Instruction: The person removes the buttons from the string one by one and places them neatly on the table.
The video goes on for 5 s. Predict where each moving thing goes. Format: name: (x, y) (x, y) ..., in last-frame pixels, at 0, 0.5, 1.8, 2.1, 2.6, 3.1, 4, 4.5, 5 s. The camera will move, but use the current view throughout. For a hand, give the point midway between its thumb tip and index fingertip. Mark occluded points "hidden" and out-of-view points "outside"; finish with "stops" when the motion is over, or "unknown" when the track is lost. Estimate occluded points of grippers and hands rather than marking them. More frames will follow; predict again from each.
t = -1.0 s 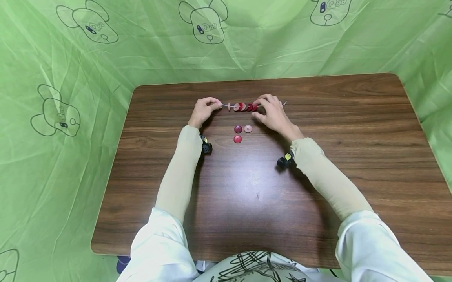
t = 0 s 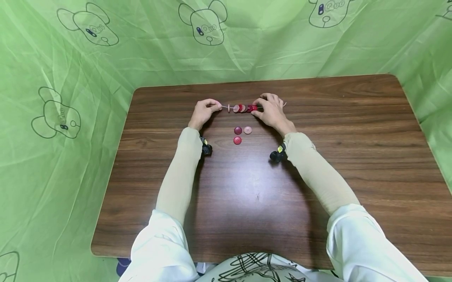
red button: (254, 108) (257, 108) (272, 107) (274, 106) (279, 105) (283, 105) (288, 103) (291, 103) (292, 104)
right hand: (252, 108) (256, 108) (271, 106) unknown

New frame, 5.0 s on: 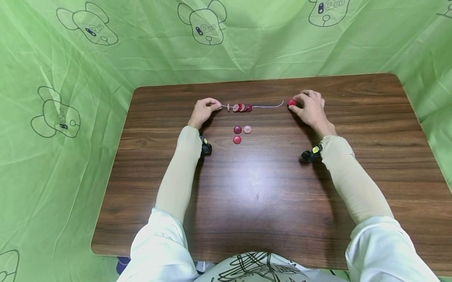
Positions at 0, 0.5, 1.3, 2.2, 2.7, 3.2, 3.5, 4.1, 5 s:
red button: (292, 103) (288, 104) (269, 113) (254, 131) (248, 139) stops
right hand: (293, 102) (288, 103) (268, 112) (253, 131) (246, 138) (245, 139) (245, 138) (249, 127) (251, 108)

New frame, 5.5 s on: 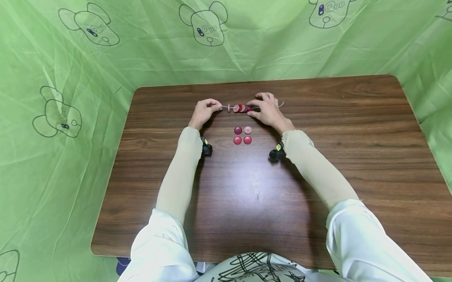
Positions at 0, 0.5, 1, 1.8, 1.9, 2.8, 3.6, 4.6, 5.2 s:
dark magenta button: (249, 109) (253, 109) (260, 108) (266, 106) (268, 106) (274, 106) (281, 106) (287, 105) (292, 103)
right hand: (248, 107) (252, 108) (258, 108) (266, 106) (267, 106) (274, 105) (281, 105) (287, 104) (293, 103)

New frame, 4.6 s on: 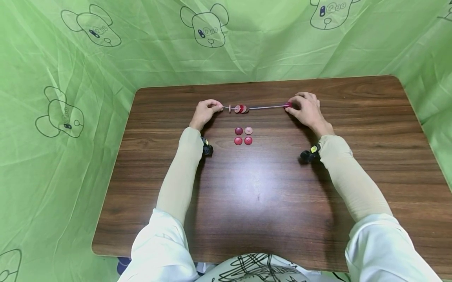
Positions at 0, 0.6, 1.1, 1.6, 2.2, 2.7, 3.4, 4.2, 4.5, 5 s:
dark magenta button: (288, 106) (293, 104) (290, 106) (277, 112) (266, 123) (260, 128) stops
right hand: (288, 105) (294, 104) (290, 105) (277, 111) (265, 122) (259, 128) (257, 130) (255, 115) (251, 109) (247, 108)

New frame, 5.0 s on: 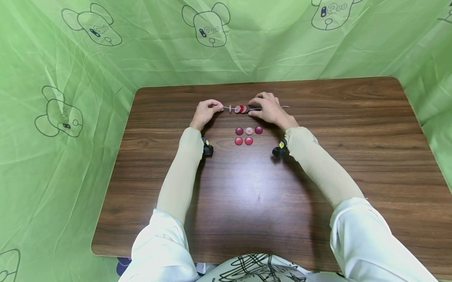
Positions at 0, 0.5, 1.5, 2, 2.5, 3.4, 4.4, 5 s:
gray-brown button: (248, 110) (248, 109) (250, 109) (255, 109) (261, 109) (273, 106) (281, 106) (285, 105)
right hand: (248, 108) (245, 108) (249, 109) (254, 109) (260, 108) (272, 106) (281, 105) (285, 104)

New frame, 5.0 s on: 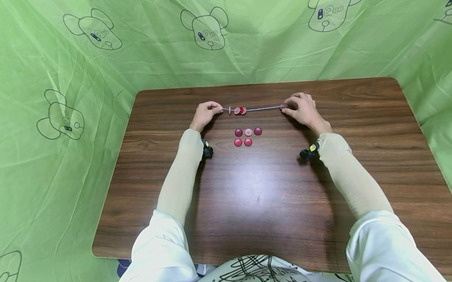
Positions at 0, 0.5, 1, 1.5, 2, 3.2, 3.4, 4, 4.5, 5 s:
gray-brown button: (283, 107) (287, 106) (291, 106) (292, 107) (286, 112) (266, 130) (264, 134) (259, 141) stops
right hand: (284, 106) (288, 106) (292, 105) (293, 106) (287, 111) (266, 130) (264, 134) (259, 140) stops

